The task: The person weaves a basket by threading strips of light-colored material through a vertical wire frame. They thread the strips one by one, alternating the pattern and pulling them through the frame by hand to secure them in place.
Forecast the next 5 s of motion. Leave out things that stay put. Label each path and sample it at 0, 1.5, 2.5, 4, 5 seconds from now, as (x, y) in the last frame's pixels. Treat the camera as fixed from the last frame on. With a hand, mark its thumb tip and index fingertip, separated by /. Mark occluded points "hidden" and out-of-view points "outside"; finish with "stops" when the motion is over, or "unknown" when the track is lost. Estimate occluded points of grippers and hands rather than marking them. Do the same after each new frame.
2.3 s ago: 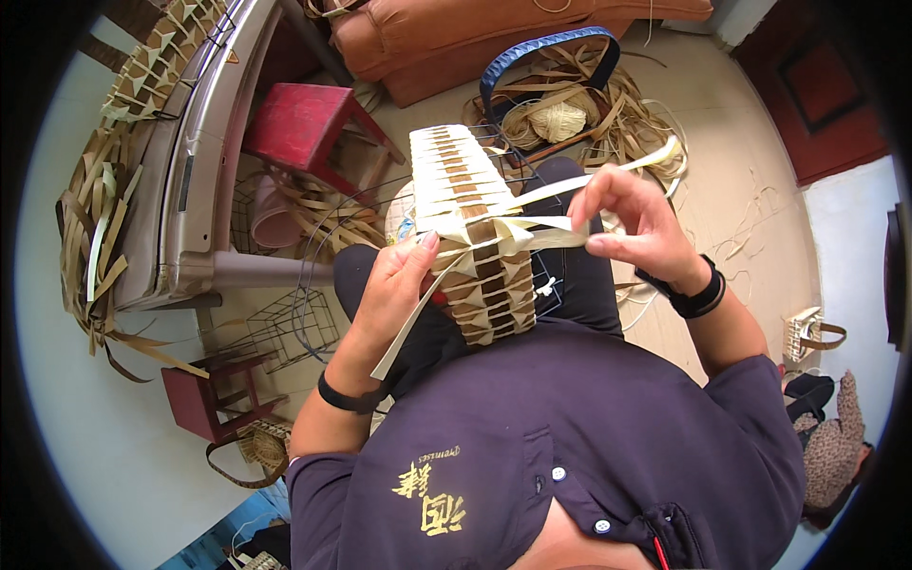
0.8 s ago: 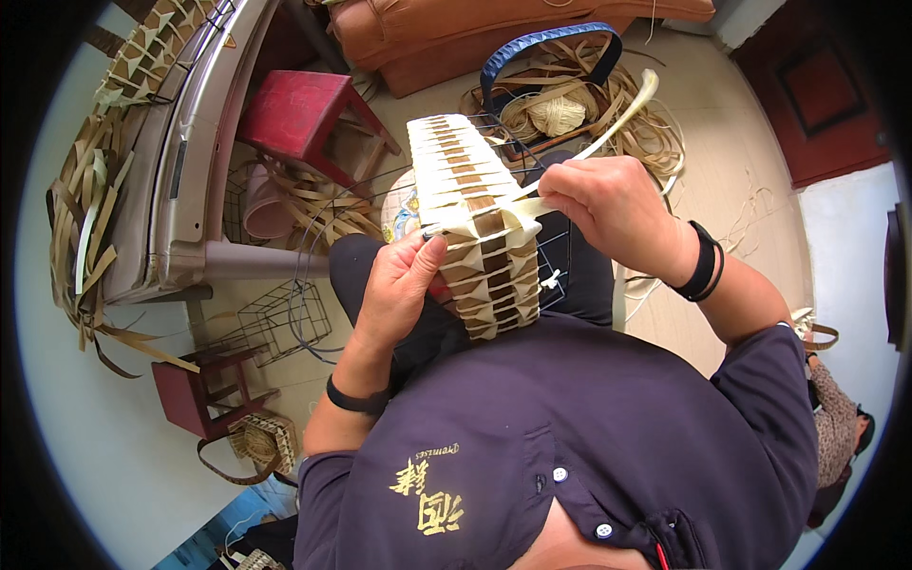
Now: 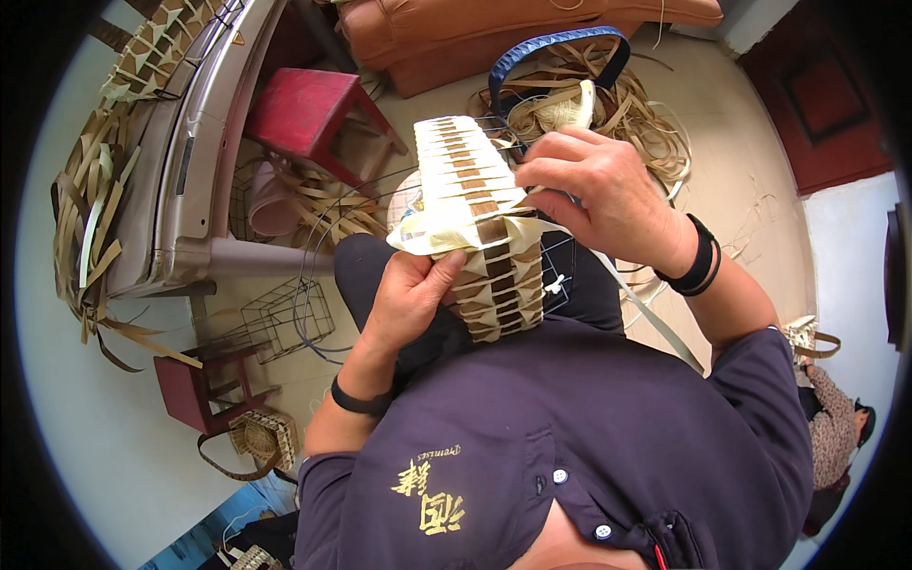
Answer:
cream weaving strip: (577, 114) (611, 164) (615, 164) (641, 176) (629, 161)
cream weaving strip: (613, 271) (254, 239) (378, 200) (395, 226) (335, 242)
left hand: (455, 249)/(473, 247) (311, 218)/(337, 221) (436, 282)/(440, 254) (450, 222)/(462, 208) (462, 248)/(460, 226)
right hand: (536, 192)/(531, 182) (537, 220)/(521, 219) (533, 224)/(519, 221) (556, 230)/(545, 220) (540, 236)/(539, 226)

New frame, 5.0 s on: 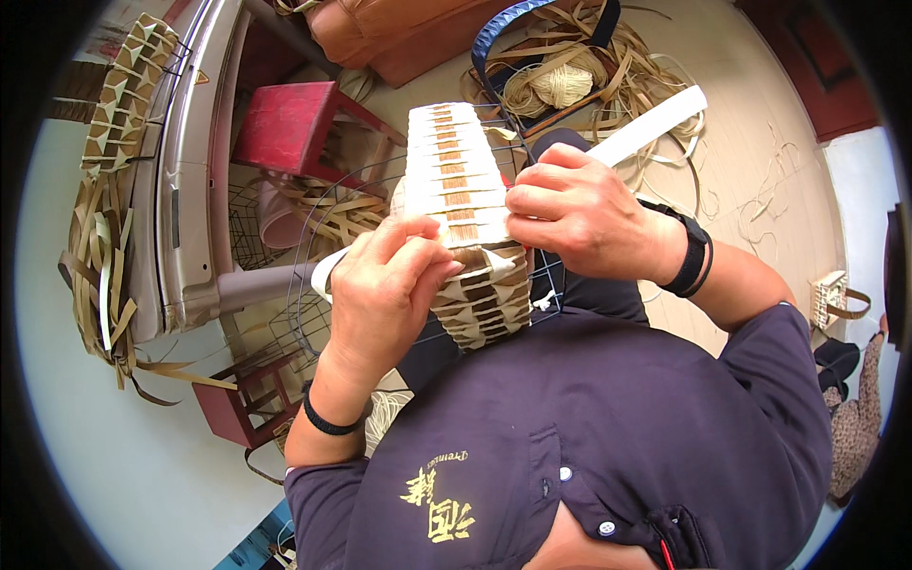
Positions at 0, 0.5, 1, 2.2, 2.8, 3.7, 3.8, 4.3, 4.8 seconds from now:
cream weaving strip: (624, 142) (629, 140) (634, 133) (598, 142) (625, 176) (610, 201) (609, 200) (585, 208) (589, 222)
cream weaving strip: (325, 271) (319, 277) (320, 288) (313, 289) (310, 284) (349, 331) stops
left hand: (447, 264)/(439, 244) (446, 254)/(441, 240) (453, 262)/(448, 241) (442, 249)/(435, 246) (443, 231)/(432, 221) (431, 219)/(433, 214) (431, 222)/(436, 216) (420, 230)/(428, 224) (421, 220)/(432, 206)
right hand: (532, 238)/(527, 229) (541, 239)/(536, 225) (544, 216)/(534, 214) (674, 166)/(671, 156) (627, 48)/(582, 54) (513, 186)/(530, 191) (517, 204)/(528, 202) (480, 224)/(481, 217) (508, 215)/(510, 201)

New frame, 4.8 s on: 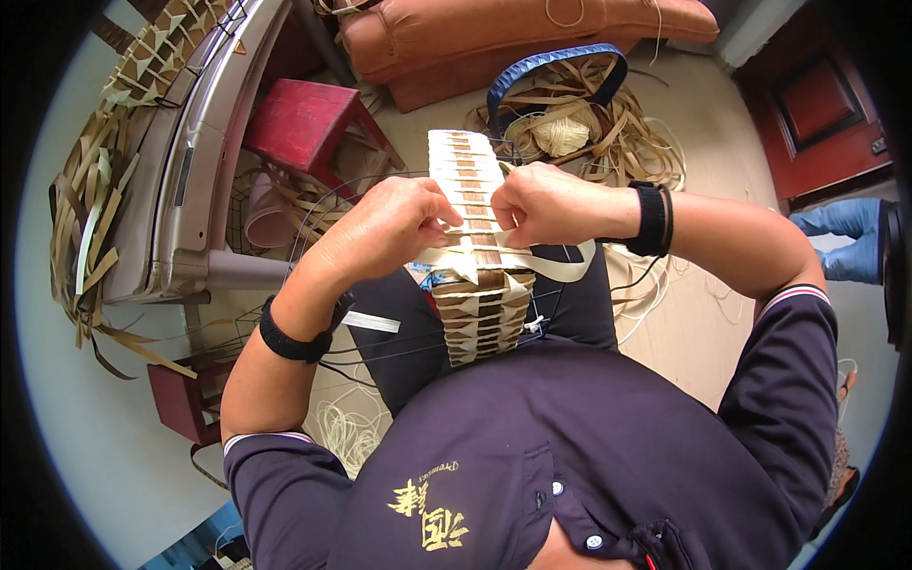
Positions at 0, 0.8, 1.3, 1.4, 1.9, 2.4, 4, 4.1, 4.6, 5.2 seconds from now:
cream weaving strip: (587, 256) (582, 255) (579, 230) (575, 232) (380, 220) (386, 235) stops
cream weaving strip: (368, 321) (368, 321) (368, 321) (368, 321) (368, 321) (368, 321) (556, 222) (558, 220) (540, 217) (634, 183)
left hand: (441, 233)/(452, 222) (437, 246)/(453, 244) (438, 242)/(457, 234) (427, 241)/(444, 233) (292, 206)/(294, 204) (325, 241)/(324, 225) (441, 298)/(438, 290) stops
right hand: (517, 243)/(520, 230) (495, 247)/(506, 241) (465, 194)/(468, 223) (470, 182)/(467, 224) (475, 210)/(473, 232) (497, 236)/(475, 232) (561, 248)/(566, 242) (561, 245)/(563, 238) (554, 247)/(549, 238) (551, 255)/(545, 250)

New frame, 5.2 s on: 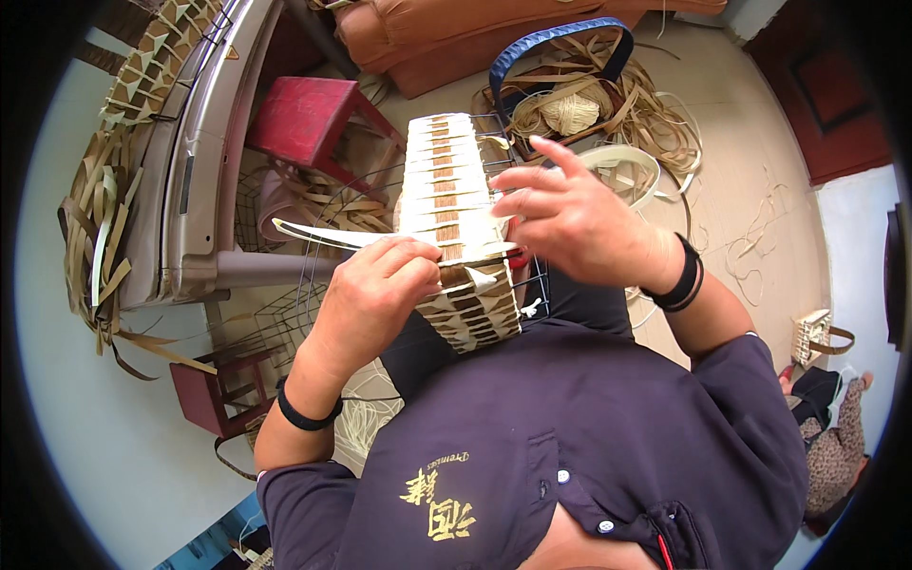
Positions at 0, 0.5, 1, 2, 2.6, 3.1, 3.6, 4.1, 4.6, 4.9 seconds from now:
cream weaving strip: (342, 237) (342, 237) (337, 232) (340, 218) (344, 215) (342, 213) (339, 191) stops
cream weaving strip: (627, 157) (593, 178) (586, 194) (586, 201) (588, 202) (583, 203) (332, 252) (312, 231) (277, 319) hidden
left hand: (433, 286)/(424, 274) (392, 274)/(376, 276) (356, 239)/(363, 215) (366, 244)/(387, 210) (368, 233)/(380, 202) (379, 233)/(389, 206) (243, 230)/(258, 216) (226, 242)/(232, 228) (179, 389)/(185, 373) (262, 323)/(288, 301)
right hand: (543, 239)/(536, 234) (520, 263)/(520, 243) (504, 269)/(509, 259) unknown

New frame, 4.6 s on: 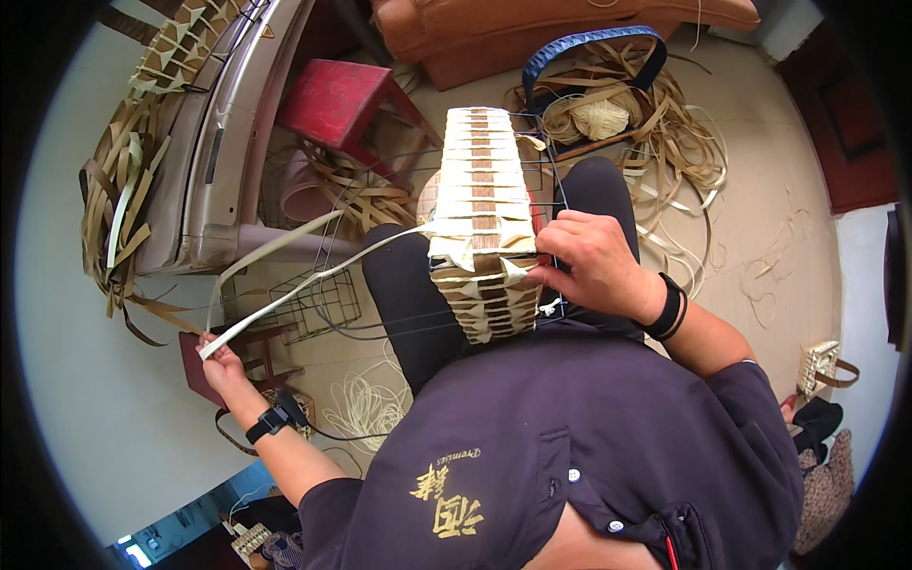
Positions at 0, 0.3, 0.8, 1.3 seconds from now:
woven wire-frame basket: (483, 225) (486, 212) (478, 188) (494, 198)
cream weaving strip: (384, 167) (384, 167) (388, 220) (399, 261)
left hand: (197, 339)/(205, 325) (292, 284)/(320, 266) (441, 217)/(428, 195) (452, 254)/(444, 236)
right hand: (535, 271)/(548, 253) (523, 263)/(534, 245) (513, 265)/(520, 254) (532, 285)/(520, 259)

